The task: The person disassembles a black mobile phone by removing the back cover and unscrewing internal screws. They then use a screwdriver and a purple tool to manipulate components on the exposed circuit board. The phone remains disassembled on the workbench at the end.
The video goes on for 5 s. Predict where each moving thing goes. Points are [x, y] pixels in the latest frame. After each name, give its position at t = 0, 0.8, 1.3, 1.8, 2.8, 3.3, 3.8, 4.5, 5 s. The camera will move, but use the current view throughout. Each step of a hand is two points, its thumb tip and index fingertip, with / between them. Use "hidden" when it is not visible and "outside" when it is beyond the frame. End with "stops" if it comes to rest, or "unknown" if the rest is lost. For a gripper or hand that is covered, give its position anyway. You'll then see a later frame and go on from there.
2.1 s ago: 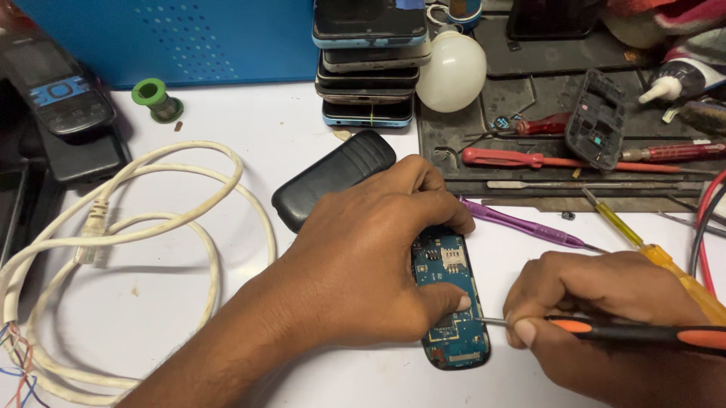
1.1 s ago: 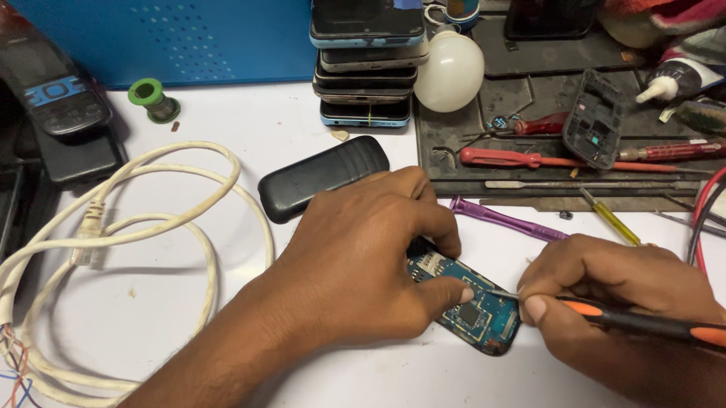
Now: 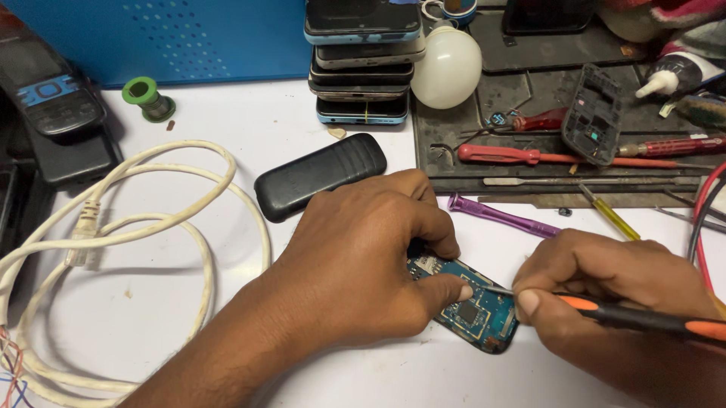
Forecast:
black and orange screwdriver: [618, 313] [619, 312] [620, 313] [617, 313] [617, 327] [617, 333] [619, 335] [628, 305] [617, 314]
left hand: [454, 304]/[435, 269] [455, 303]/[434, 268] [454, 304]/[434, 272] [454, 304]/[435, 269] [452, 303]/[433, 271] [454, 303]/[428, 271] [455, 305]/[427, 269] [473, 313]/[463, 233] [463, 315]/[474, 250]
right hand: [527, 308]/[544, 292] [527, 306]/[542, 290] [529, 308]/[549, 292] [528, 308]/[547, 292] [528, 324]/[539, 310] [530, 325]/[540, 317] [528, 321]/[538, 325] [547, 294]/[552, 283] [533, 305]/[543, 295]

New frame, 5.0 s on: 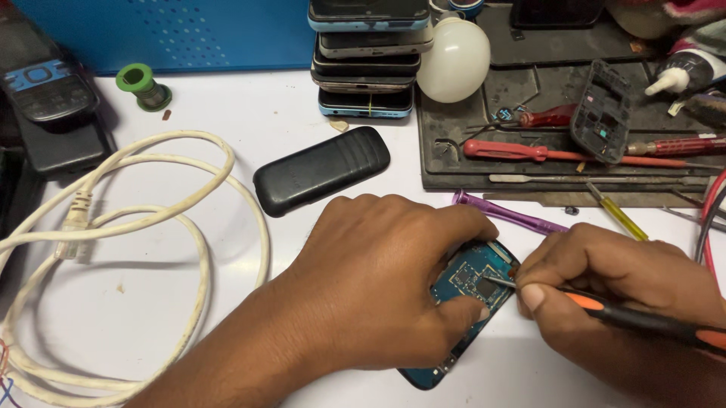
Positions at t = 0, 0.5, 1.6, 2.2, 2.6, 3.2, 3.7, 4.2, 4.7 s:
opened phone with blue circuit board: [466, 304] [465, 307] [463, 308] [462, 307] [460, 307] [458, 308] stops
black and orange screwdriver: [618, 313] [614, 313] [614, 307] [613, 307] [609, 305] [618, 300] [617, 297] [616, 299] [611, 298]
right hand: [534, 303]/[544, 293] [526, 299]/[537, 289] [526, 293]/[536, 281] [524, 296]/[534, 284] [523, 295]/[530, 285] [534, 289]/[548, 279] [531, 289]/[545, 276] [526, 289]/[543, 279] [523, 290]/[540, 280]

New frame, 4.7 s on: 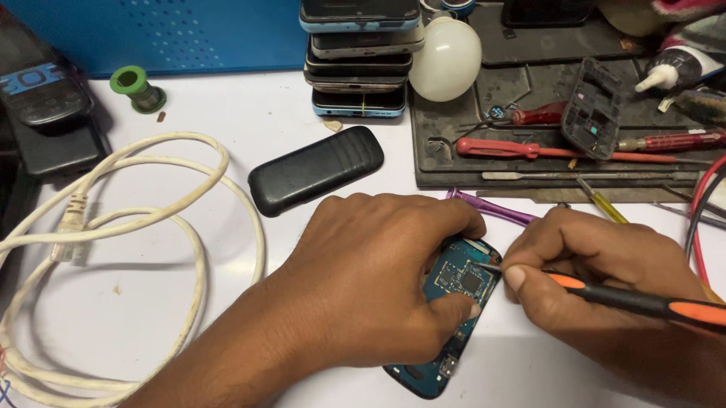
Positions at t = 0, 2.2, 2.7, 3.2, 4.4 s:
opened phone with blue circuit board: [450, 311] hidden hidden [434, 244] [441, 288]
black and orange screwdriver: [606, 294] hidden hidden [526, 208] [611, 293]

